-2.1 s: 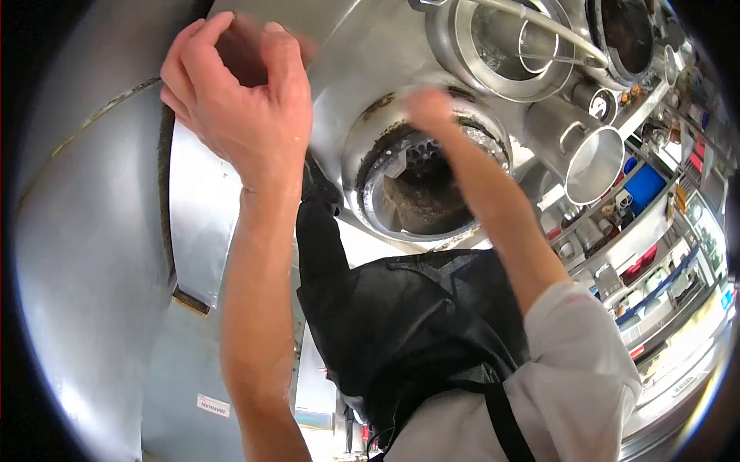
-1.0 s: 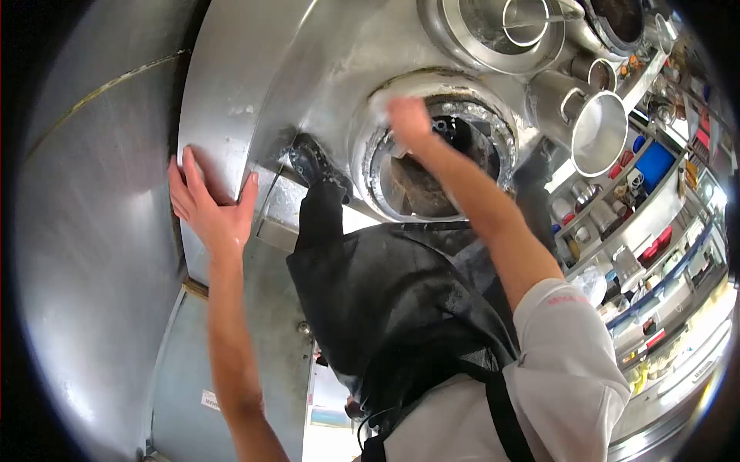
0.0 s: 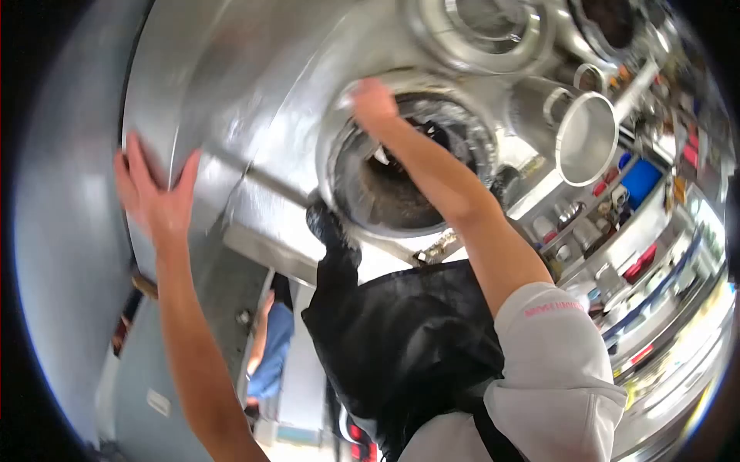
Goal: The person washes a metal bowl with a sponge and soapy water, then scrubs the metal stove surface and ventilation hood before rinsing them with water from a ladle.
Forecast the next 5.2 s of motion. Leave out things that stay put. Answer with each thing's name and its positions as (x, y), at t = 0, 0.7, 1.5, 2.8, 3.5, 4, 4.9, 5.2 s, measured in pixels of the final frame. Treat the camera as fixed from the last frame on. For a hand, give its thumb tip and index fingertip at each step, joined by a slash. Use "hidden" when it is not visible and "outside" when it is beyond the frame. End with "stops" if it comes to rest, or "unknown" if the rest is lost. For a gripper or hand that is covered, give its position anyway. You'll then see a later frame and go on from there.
gray scouring sponge: (349, 99) (560, 139) hidden (506, 85) (559, 52) stops
steel ladle cup: (495, 18) (495, 18) (495, 18) (495, 18) (495, 18) (495, 18) (486, 14) (497, 2)
right hand: (360, 112)/(363, 106) (559, 131)/(561, 127) outside (498, 72)/(494, 72) (519, 72)/(510, 75) outside (520, 20)/(523, 5) (509, 11)/(509, 4)

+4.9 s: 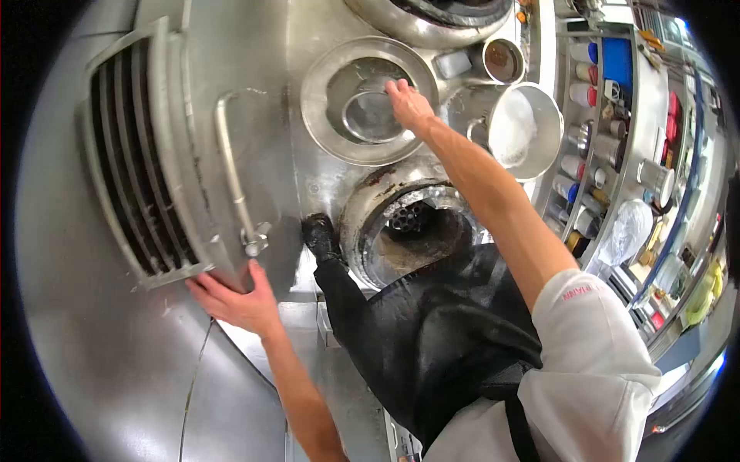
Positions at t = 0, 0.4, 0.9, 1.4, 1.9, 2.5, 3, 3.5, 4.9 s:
steel ladle cup: (373, 113) (370, 91) (355, 108) (361, 72) (369, 104) (324, 49) (383, 85) (364, 115) (372, 86)
right hand: (397, 103)/(388, 85) (384, 99)/(379, 96) (372, 93)/(373, 81) (379, 68)/(382, 51) (363, 117)/(360, 110) (357, 57)/(378, 43) (395, 96)/(390, 91) (379, 113)/(377, 103) (378, 104)/(373, 99)

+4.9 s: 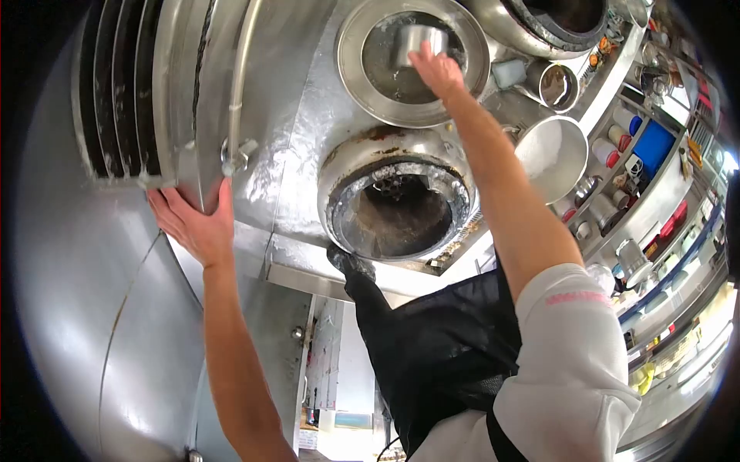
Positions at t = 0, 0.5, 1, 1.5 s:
steel ladle cup: (421, 45) (399, 48) outside (444, 48)
right hand: (422, 65)/(419, 58) (420, 48)/(429, 39) outside (427, 62)/(427, 56)

